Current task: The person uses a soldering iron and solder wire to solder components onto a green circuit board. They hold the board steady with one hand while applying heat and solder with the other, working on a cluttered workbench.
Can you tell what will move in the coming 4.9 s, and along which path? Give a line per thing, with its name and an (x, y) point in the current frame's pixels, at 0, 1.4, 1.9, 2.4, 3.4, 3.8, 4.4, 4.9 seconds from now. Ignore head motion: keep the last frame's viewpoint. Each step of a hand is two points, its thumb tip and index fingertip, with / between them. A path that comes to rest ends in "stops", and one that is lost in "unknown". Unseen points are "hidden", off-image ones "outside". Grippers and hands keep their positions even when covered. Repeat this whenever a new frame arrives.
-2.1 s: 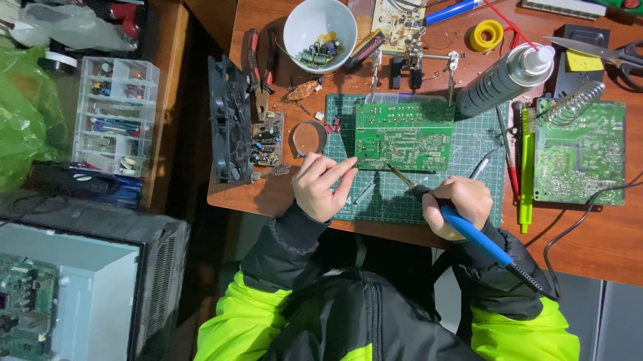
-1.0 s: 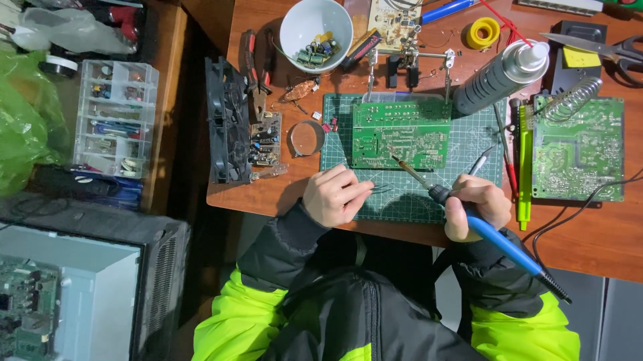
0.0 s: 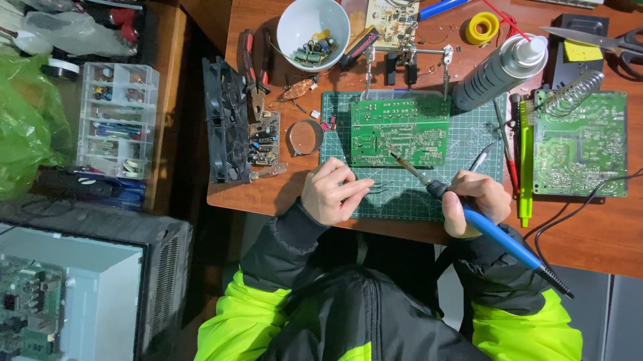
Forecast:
black tweezers: (369, 188) (369, 189) (368, 188) (362, 174) (363, 180) (361, 177) (361, 163) (362, 163)
left hand: (366, 187)/(372, 184) (365, 186)/(369, 186) (365, 185)/(367, 186) (356, 172)/(366, 168) (356, 177)/(363, 178) (353, 176)/(363, 173) (353, 166)/(362, 159) (354, 165)/(363, 160)
right hand: (448, 186)/(452, 196) (447, 189)/(449, 198) (447, 188)/(447, 197) (454, 183)/(455, 193) (453, 181)/(454, 191) (452, 180)/(454, 192) (446, 175)/(448, 187) (438, 173)/(441, 187)

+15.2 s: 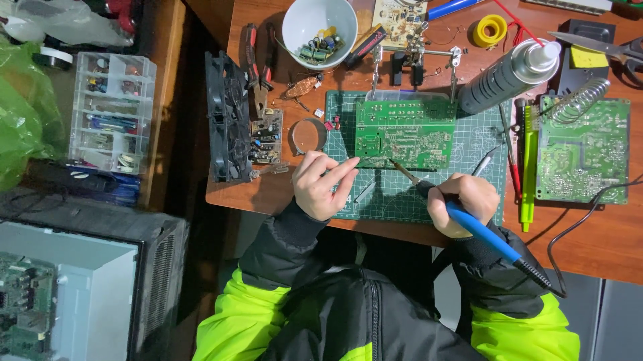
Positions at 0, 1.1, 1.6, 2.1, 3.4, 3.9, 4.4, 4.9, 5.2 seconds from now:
blue-handled soldering iron: (465, 219) (465, 219) (467, 220) (467, 220) (468, 219) (484, 225) stops
black tweezers: (359, 163) (358, 163) (358, 164) (358, 164) (357, 162) (358, 164) (375, 189) (387, 191) (387, 190)
left hand: (354, 168)/(359, 161) (354, 167)/(359, 160) (354, 167)/(359, 160) (354, 167)/(360, 160) (352, 165)/(358, 159) (355, 167)/(358, 162) (375, 193)/(374, 186) (385, 195)/(381, 192) (385, 194)/(385, 189)
right hand: (434, 185)/(435, 198) (434, 185)/(436, 198) (435, 185)/(437, 199) (436, 185)/(439, 199) (438, 183)/(439, 198) (457, 187)/(456, 200) stops

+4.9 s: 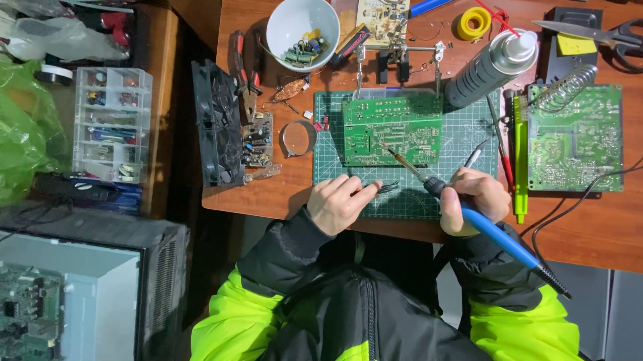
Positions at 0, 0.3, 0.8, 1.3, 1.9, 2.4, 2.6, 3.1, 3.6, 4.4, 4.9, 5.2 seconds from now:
black tweezers: (379, 189) (378, 188) (380, 188) (357, 174) (360, 178) (359, 176) (359, 176) (360, 178) (355, 177) stops
left hand: (377, 192)/(373, 190) (376, 191)/(376, 187) (378, 192)/(379, 187) (352, 179)/(360, 167) (357, 184)/(364, 174) (357, 184)/(362, 173) (357, 183)/(363, 172) (356, 183)/(362, 174) (352, 183)/(359, 172) (352, 179)/(360, 167) (350, 179)/(358, 167) (347, 178)/(358, 167)
right hand: (449, 182)/(449, 194) (450, 182)/(451, 192) (452, 180)/(453, 192) (451, 179)/(451, 192) (449, 179)/(452, 191) (449, 178)/(451, 191) (448, 178)/(450, 189) (448, 176)/(450, 190) (450, 177)/(451, 189) (432, 175)/(436, 189) stops

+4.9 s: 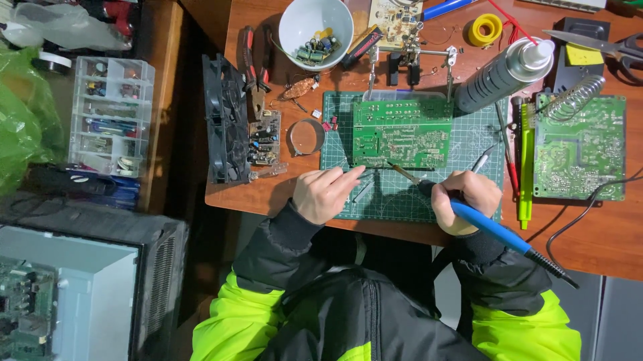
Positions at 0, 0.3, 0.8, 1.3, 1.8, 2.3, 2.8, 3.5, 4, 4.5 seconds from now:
blue-handled soldering iron: (474, 218) (474, 217) (473, 216) (470, 216) (470, 216) (471, 216) (471, 216) (466, 217) (462, 219) (461, 221)
black tweezers: (362, 173) (360, 174) (362, 174) (362, 174) (362, 174) (361, 174) (361, 173) (349, 163) stops
left hand: (356, 181)/(365, 168) (353, 179)/(365, 168) (356, 180)/(365, 169) (356, 180)/(366, 168) (356, 180)/(365, 169) (355, 178)/(364, 167) (355, 179)/(363, 167) (344, 170)/(352, 158) stops

